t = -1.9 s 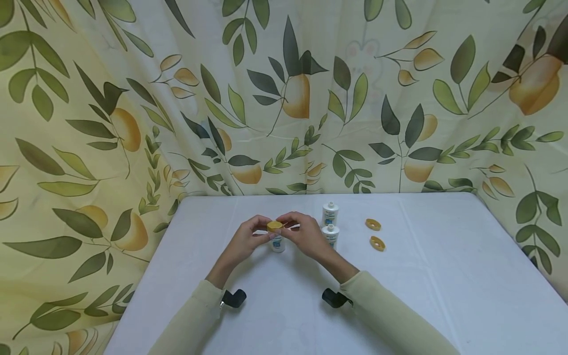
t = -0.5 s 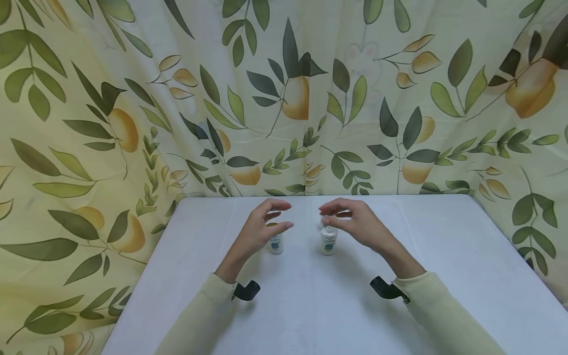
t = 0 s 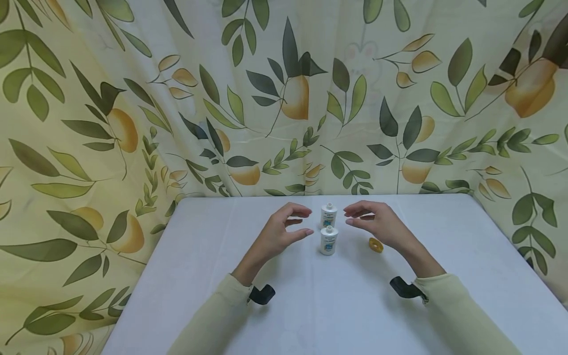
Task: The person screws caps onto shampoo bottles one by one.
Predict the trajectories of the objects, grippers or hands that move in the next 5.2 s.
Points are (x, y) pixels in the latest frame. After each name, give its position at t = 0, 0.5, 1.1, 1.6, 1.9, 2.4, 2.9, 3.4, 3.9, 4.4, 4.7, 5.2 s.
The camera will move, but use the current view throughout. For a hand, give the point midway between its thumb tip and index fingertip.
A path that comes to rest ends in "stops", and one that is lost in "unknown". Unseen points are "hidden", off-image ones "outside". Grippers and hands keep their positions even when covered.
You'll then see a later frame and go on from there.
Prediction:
small white shampoo bottle: (328, 242) (328, 242) (328, 242) (328, 239) (327, 240) (327, 238) (322, 234) (317, 229) (313, 225) (306, 222) stops
yellow oval bottle cap: (375, 245) (375, 245) (375, 245) (374, 242) (374, 242) (372, 240) (366, 230) (358, 220) (350, 216) (343, 213) (339, 210) (334, 207)
left hand: (321, 222) (330, 225) (336, 231) (340, 236) (340, 240) (339, 244) (334, 239) (329, 233) (325, 229) (318, 227) stops
right hand: (355, 216) (370, 227) (382, 240) (384, 245) (383, 247) (382, 243) (372, 232) (363, 221) (357, 218) (351, 214) (348, 211) (342, 208)

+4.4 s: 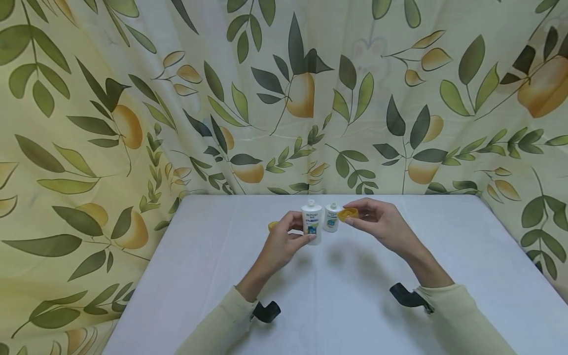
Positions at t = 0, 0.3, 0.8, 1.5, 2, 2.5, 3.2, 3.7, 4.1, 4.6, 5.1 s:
yellow oval bottle cap: (348, 214) (344, 211) (339, 208) (332, 202) (325, 199) (322, 202) stops
right hand: (355, 215) (353, 211) (347, 208) (340, 205) (334, 198) (329, 203) stops

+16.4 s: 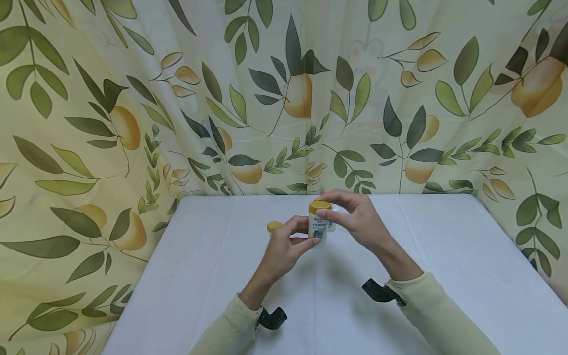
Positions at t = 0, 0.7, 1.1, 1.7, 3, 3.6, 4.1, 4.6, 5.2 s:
small white shampoo bottle: (318, 228) (318, 228) (314, 228) (314, 232) (310, 235) (304, 232) (303, 231) (301, 234) (299, 239)
yellow oval bottle cap: (320, 206) (321, 207) (318, 208) (316, 215) (310, 220) (306, 218) (305, 217) (302, 222) (299, 225)
left hand: (329, 231) (328, 231) (325, 229) (325, 236) (320, 226) (316, 223) (315, 221) (311, 226) (307, 229)
right hand: (328, 207) (328, 209) (328, 209) (324, 216) (319, 220) (315, 219) (313, 218) (310, 223) (308, 226)

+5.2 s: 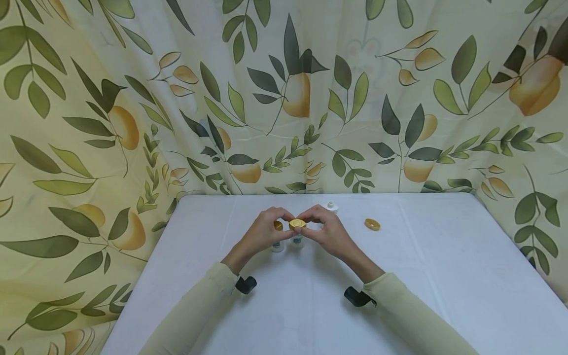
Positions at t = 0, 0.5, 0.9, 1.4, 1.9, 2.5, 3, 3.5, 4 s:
left hand: (306, 228) (306, 228) (305, 228) (304, 227) (312, 221) (325, 215) (338, 210) stops
right hand: (306, 225) (304, 225) (304, 224) (305, 224) (318, 220) (350, 208) (366, 209) (376, 214) (382, 223)

